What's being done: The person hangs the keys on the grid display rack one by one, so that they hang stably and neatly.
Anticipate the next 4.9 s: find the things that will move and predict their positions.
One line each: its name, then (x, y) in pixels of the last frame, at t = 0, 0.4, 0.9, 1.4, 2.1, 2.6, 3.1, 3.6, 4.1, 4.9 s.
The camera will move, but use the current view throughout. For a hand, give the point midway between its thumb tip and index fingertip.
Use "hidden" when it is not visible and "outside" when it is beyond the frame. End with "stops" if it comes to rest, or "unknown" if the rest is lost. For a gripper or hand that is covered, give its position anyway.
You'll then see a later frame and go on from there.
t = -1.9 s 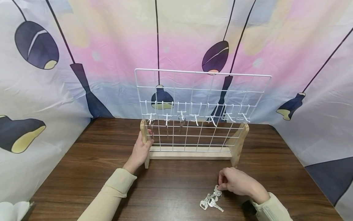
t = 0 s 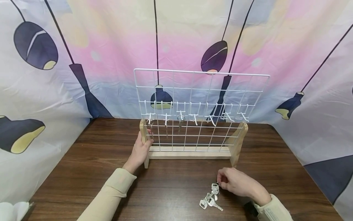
silver key with ring: (215, 190) (215, 189) (214, 186) (208, 177) (207, 156) (201, 152) (196, 146) (196, 140) (197, 138) (196, 135)
right hand: (216, 185) (214, 183) (211, 181) (207, 174) (206, 153) (201, 149) (195, 142) (194, 136) (196, 131) (195, 127)

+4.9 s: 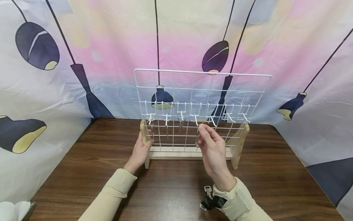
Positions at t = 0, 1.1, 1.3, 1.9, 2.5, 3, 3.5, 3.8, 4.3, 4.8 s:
silver key with ring: (197, 136) (196, 133) (195, 132) (195, 129) stops
right hand: (196, 128) (195, 129) (197, 130) (208, 141) (205, 179) (205, 185) (203, 189) stops

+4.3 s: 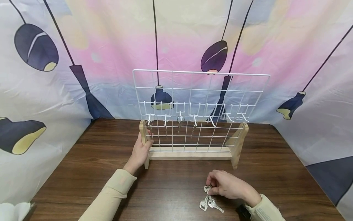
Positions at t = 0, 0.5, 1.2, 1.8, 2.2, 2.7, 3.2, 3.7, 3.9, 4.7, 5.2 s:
silver key with ring: (208, 192) (208, 192) (208, 191) (208, 191) (207, 188) (204, 182) (205, 168) (207, 154) (208, 151) (214, 136) (213, 133)
right hand: (203, 191) (204, 190) (208, 188) (208, 187) (206, 183) (203, 178) (204, 165) (207, 150) (208, 146) (214, 132) (214, 130)

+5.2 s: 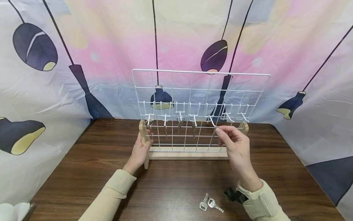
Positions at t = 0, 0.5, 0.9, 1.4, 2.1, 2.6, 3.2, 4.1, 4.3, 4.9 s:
right hand: (214, 130) (213, 130) (213, 130) (213, 130) (214, 139) (208, 151) (198, 185) (204, 200) (206, 200) (210, 202)

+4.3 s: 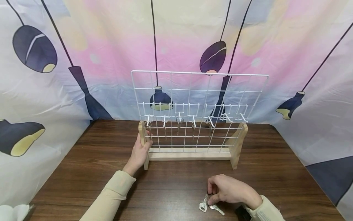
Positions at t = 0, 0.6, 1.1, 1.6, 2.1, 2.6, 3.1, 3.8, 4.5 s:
silver key with ring: (216, 209) (217, 209) (216, 205) (214, 198) (208, 183) (214, 167) (224, 148) (228, 136) (228, 129)
right hand: (205, 200) (209, 202) (212, 197) (211, 191) (209, 180) (211, 166) (223, 144) (230, 132) (230, 125)

